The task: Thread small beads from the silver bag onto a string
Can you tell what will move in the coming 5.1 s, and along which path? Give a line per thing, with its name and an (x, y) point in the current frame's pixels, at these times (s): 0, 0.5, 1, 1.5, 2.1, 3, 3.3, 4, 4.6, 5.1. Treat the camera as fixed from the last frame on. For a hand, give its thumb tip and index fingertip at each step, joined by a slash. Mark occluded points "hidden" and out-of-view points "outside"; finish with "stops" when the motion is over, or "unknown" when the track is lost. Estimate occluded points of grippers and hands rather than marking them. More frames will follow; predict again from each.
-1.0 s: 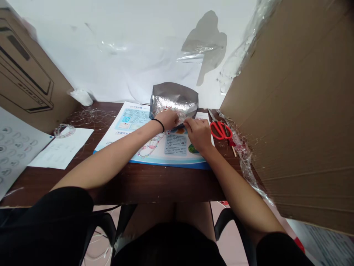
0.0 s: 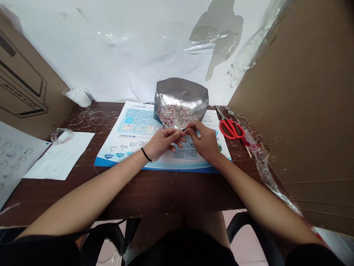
clear string with small pink beads: (183, 132) (182, 133) (182, 133) (183, 133) (182, 133) (182, 134) (179, 134) (169, 137) (180, 134) (159, 148)
left hand: (182, 134)/(185, 136) (182, 134)/(184, 140) (183, 134)/(185, 139) (183, 134)/(186, 138) (183, 135)/(185, 141) (184, 135)/(183, 142) (182, 134)/(181, 142) (166, 124)/(169, 131) (177, 132)/(176, 139) (178, 123)/(177, 124)
right hand: (189, 129)/(186, 130) (186, 132)/(184, 135) (185, 133)/(183, 136) (188, 131)/(186, 135) (185, 133)/(185, 135) (185, 133)/(183, 136) (182, 136)/(181, 137) (185, 140)/(185, 141) (187, 133)/(185, 135) (194, 125)/(190, 127)

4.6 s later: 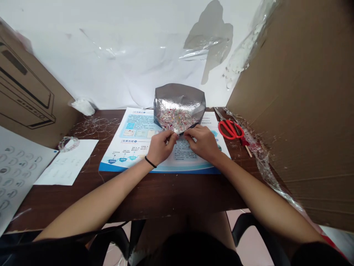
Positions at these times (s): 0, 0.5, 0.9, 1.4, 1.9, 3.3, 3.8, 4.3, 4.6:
clear string with small pink beads: (179, 136) (159, 151) (159, 150) (186, 131) (184, 135) (184, 135) (184, 134) (183, 134) (180, 135)
left hand: (176, 135)/(176, 141) (177, 125)/(177, 126) (179, 120)/(178, 123) (185, 136)/(182, 134) (181, 133)/(181, 132) (182, 133)/(182, 134) (182, 133)/(182, 134) (183, 133)/(182, 135) (183, 133)/(180, 138)
right hand: (186, 135)/(184, 138) (192, 127)/(189, 129) (192, 127)/(189, 125) (188, 129)/(187, 129) (188, 135)/(189, 139) (188, 136)/(188, 140) (187, 135)/(188, 139) (185, 133)/(185, 135) (182, 137)/(181, 134)

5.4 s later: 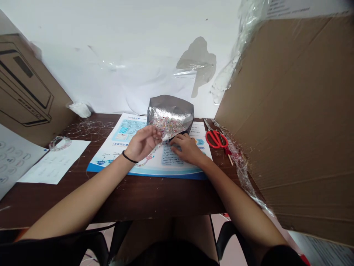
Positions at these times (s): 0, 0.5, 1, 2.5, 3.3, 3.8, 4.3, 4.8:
clear string with small pink beads: (149, 156) (146, 157) (147, 157) (172, 139) stops
left hand: (157, 129)/(156, 135) (175, 130)/(171, 134) unknown
right hand: (172, 147)/(170, 146) (180, 136)/(177, 137) (181, 136)/(178, 137) (175, 137)/(173, 139) stops

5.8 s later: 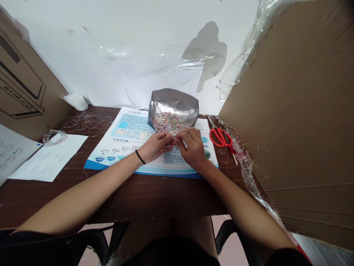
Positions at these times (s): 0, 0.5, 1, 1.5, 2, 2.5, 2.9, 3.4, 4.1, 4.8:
clear string with small pink beads: (175, 138) (175, 138) (172, 137) (150, 152) (147, 155) (172, 137) (150, 153) (150, 156) (175, 139) (174, 138)
left hand: (172, 135)/(172, 141) (172, 135)/(172, 141) (173, 136)/(169, 142) (160, 121)/(159, 129) (155, 120)/(155, 130) (174, 133)/(170, 139) (180, 130)/(181, 131) (176, 124)/(176, 126) (173, 139)/(173, 140) (172, 138)/(174, 142)
right hand: (177, 138)/(175, 140) (177, 139)/(175, 140) (174, 139)/(173, 139) (174, 145)/(174, 147) (178, 144)/(175, 144) (176, 139)/(174, 139) (191, 128)/(189, 129) (184, 132)/(183, 129) (178, 137)/(177, 138) (177, 138)/(176, 139)

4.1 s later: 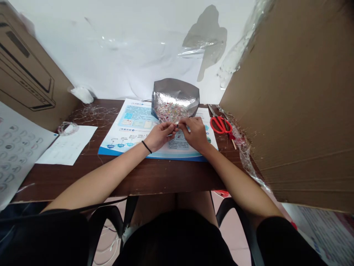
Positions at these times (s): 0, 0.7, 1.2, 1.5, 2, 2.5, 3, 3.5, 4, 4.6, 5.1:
clear string with small pink beads: (178, 126) (176, 125) (176, 125) (176, 125) (175, 126) (173, 128) (155, 138) (156, 139) (155, 142) (156, 146) (153, 141)
left hand: (175, 126)/(175, 127) (175, 125)/(176, 129) (175, 125)/(175, 129) (175, 126)/(175, 129) (176, 125)/(176, 129) (174, 125)/(171, 133) (146, 107)/(149, 114) (162, 114)/(162, 121) (181, 120)/(179, 125) (182, 118)/(183, 122) (181, 117)/(180, 116)
right hand: (180, 124)/(179, 125) (179, 125)/(178, 127) (179, 125)/(177, 127) (179, 125)/(178, 127) (177, 126)/(177, 128) (175, 129)/(175, 129) (177, 132)/(176, 133) (178, 127)/(176, 127) (183, 122)/(179, 123) (196, 113)/(193, 115) (190, 115)/(187, 117)

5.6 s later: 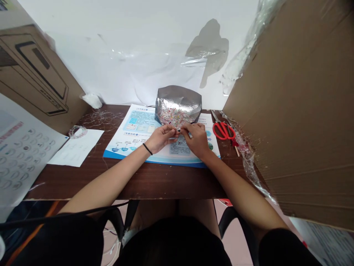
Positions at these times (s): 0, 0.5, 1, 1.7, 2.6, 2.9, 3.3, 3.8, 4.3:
right hand: (182, 129)/(181, 130) (180, 132)/(180, 135) (180, 134)/(180, 138) (180, 134)/(180, 137) (180, 132)/(180, 134) (178, 133)/(177, 133) (177, 134)/(176, 131) (178, 133)/(178, 133) (179, 132)/(179, 131)

